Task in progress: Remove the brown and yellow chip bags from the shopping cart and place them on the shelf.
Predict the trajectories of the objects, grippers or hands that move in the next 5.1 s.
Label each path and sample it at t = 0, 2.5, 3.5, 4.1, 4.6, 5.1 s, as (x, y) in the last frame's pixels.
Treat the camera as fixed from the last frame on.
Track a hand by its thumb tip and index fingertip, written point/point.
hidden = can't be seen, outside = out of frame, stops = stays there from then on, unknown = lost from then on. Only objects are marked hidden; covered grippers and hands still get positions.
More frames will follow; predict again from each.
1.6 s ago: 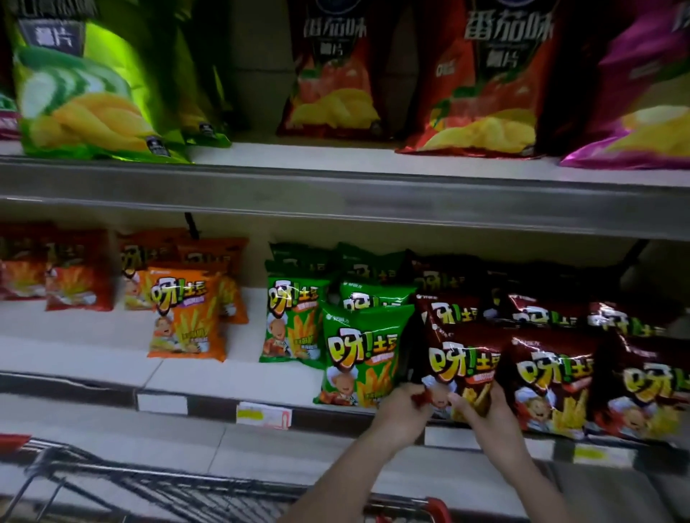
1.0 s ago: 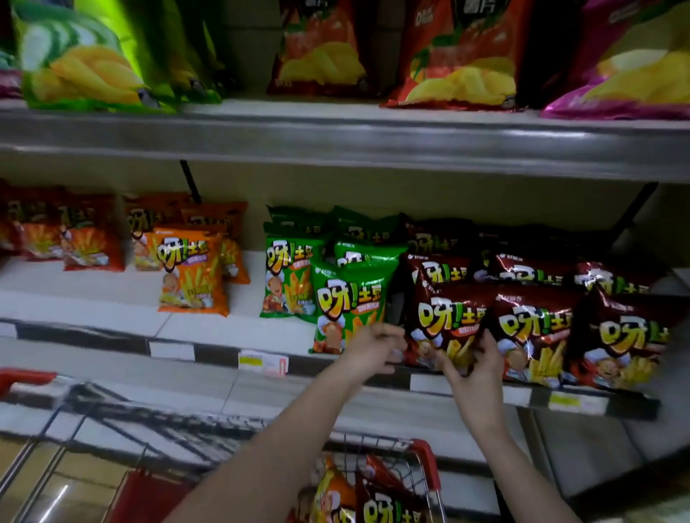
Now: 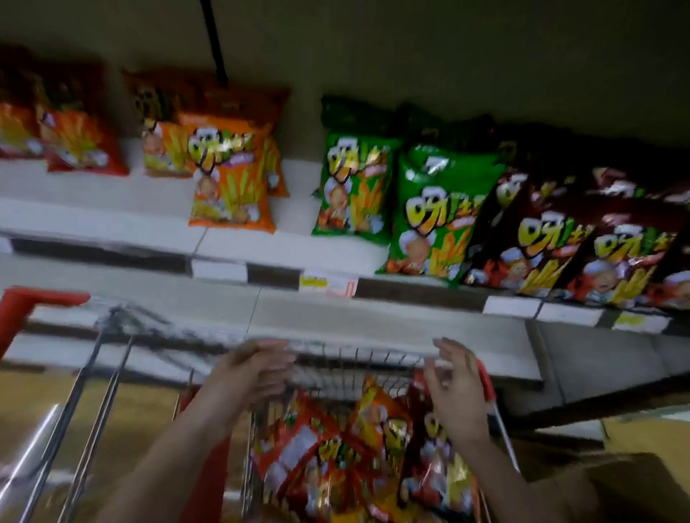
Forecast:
green chip bag: (440, 216) (353, 211) (347, 214) stops
green chip bag: (356, 185) (283, 156) (267, 165) stops
orange chip bag: (230, 173) (230, 173) (230, 173) (230, 173) (230, 173) (200, 154)
orange chip bag: (162, 124) (162, 124) (162, 124) (146, 110) (118, 105) (118, 105)
orange chip bag: (259, 129) (259, 129) (221, 111) (221, 117) (190, 99) (203, 81)
left hand: (284, 350)/(287, 346) (342, 209)/(301, 165) (121, 129)/(124, 135) (136, 115)/(129, 123) (141, 125)/(129, 120) (202, 157)/(180, 132)
right hand: (425, 358)/(434, 339) (403, 155)/(377, 159) (199, 76)/(202, 68) (210, 66)/(209, 65) (194, 66)/(198, 68) (402, 95)/(401, 86)

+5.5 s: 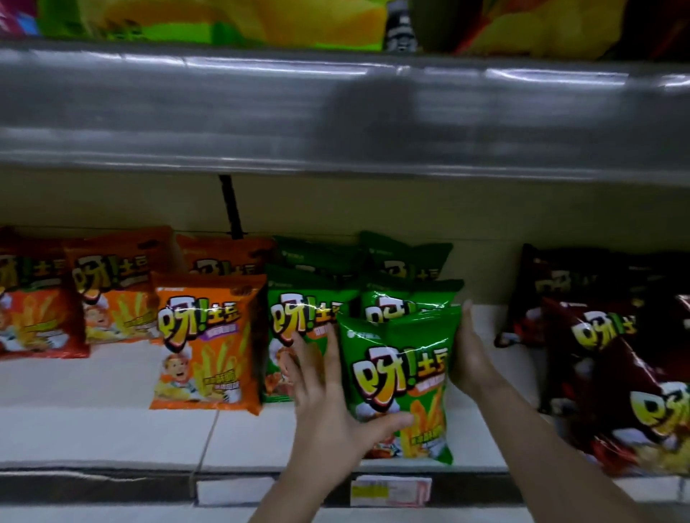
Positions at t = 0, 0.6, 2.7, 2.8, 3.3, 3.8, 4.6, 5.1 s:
brown chip bag: hidden hidden outside outside (498, 324) (479, 301) (478, 317) (478, 317)
yellow chip bag: hidden hidden outside outside outside (645, 473) hidden hidden
green chip bag: (399, 383) (381, 375) (385, 379) stops
left hand: (412, 421)/(319, 324) (400, 405)/(318, 328) outside outside (509, 352)/(463, 331) (482, 323)/(441, 301) outside unknown
right hand: (460, 294)/(424, 309) (437, 323)/(422, 329) outside outside (647, 507)/(610, 454) (611, 521)/(603, 453) outside unknown

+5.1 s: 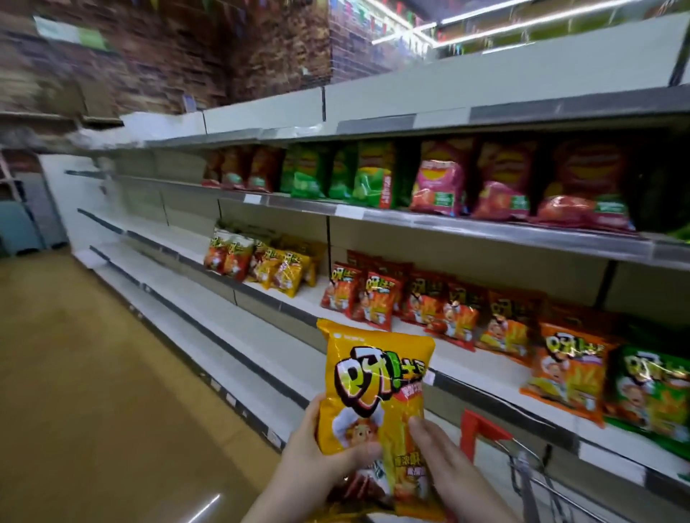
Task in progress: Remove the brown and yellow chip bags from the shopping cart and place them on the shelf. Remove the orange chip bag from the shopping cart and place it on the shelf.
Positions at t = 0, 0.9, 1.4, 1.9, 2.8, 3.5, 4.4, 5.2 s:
yellow chip bag: (375, 415) (278, 294) (260, 265) (274, 265) (255, 248) hidden hidden hidden
left hand: (382, 451)/(360, 396) (275, 308)/(280, 298) (261, 278)/(264, 271) (271, 277)/(277, 272) (290, 264)/(292, 263) (443, 398)/(454, 405) outside outside
right hand: (416, 406)/(409, 411) (282, 297)/(293, 310) (262, 279)/(274, 278) (273, 278)/(287, 276) (290, 268)/(294, 264) (450, 421)/(451, 410) outside outside

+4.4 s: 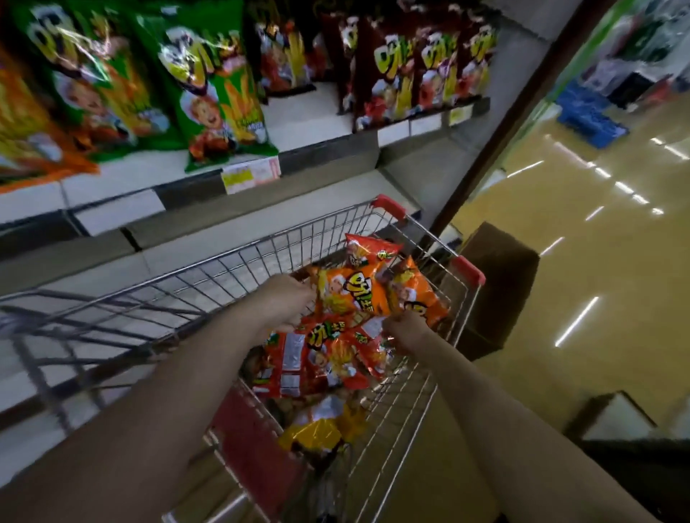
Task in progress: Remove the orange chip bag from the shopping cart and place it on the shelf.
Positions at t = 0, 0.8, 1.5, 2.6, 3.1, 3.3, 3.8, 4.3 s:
orange chip bag: (351, 291) (345, 285) (304, 281) (258, 304) (131, 275) outside hidden outside
orange chip bag: (416, 293) (416, 293) (409, 308) (313, 262) (232, 329) (177, 338) (143, 198) outside
left hand: (315, 288)/(316, 296) (314, 297)/(311, 292) (323, 284)/(287, 276) (278, 298)/(273, 296) (182, 289)/(134, 303) outside unknown
right hand: (387, 325)/(384, 334) (362, 283)/(371, 273) (394, 265)/(408, 246) (336, 216)/(332, 232) (275, 337)/(108, 147) (128, 405)/(10, 203) (22, 164)/(160, 107) outside

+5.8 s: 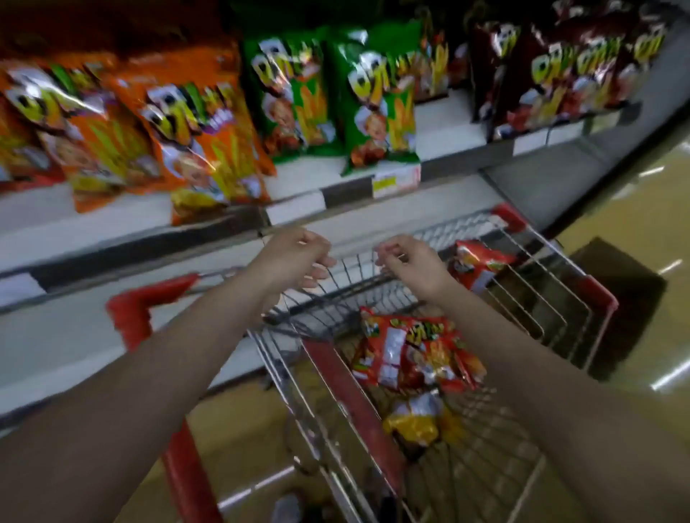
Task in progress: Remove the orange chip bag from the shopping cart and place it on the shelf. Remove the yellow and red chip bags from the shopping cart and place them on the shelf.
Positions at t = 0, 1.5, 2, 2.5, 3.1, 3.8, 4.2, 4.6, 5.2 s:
yellow chip bag: (423, 421) (416, 369) (361, 360) (366, 307) hidden hidden hidden hidden hidden
red chip bag: (429, 350) (429, 350) (452, 320) (489, 270) hidden hidden hidden hidden hidden
left hand: (328, 240)/(331, 248) (429, 373)/(396, 345) (391, 343)/(356, 348) (394, 296)/(371, 297) unknown
right hand: (385, 256)/(379, 256) (422, 315)/(420, 324) unknown

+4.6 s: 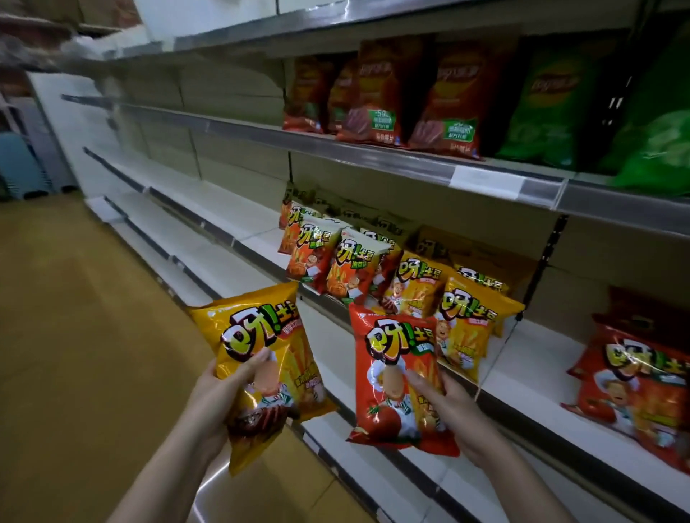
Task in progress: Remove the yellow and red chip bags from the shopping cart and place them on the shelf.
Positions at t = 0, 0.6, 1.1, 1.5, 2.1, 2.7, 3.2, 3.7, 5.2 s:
yellow chip bag: (264, 367) (395, 280) (407, 284) (409, 290) (406, 292) (397, 280) (398, 285) (392, 270) hidden
red chip bag: (401, 381) (479, 317) (472, 315) (459, 322) (454, 315) (442, 309) (422, 293) (455, 302) outside
left hand: (269, 355)/(257, 343) (394, 276)/(396, 276) (408, 276)/(406, 278) (407, 286)/(404, 276) (402, 264)/(403, 264) (391, 248)/(395, 259) (407, 265)/(407, 263) (431, 274)/(432, 258) outside
right hand: (404, 375)/(406, 365) (484, 324)/(506, 327) (476, 315)/(496, 325) (465, 329)/(482, 333) (452, 322)/(482, 326) (433, 310)/(470, 327) (414, 291)/(458, 310) (453, 317)/(480, 315) outside

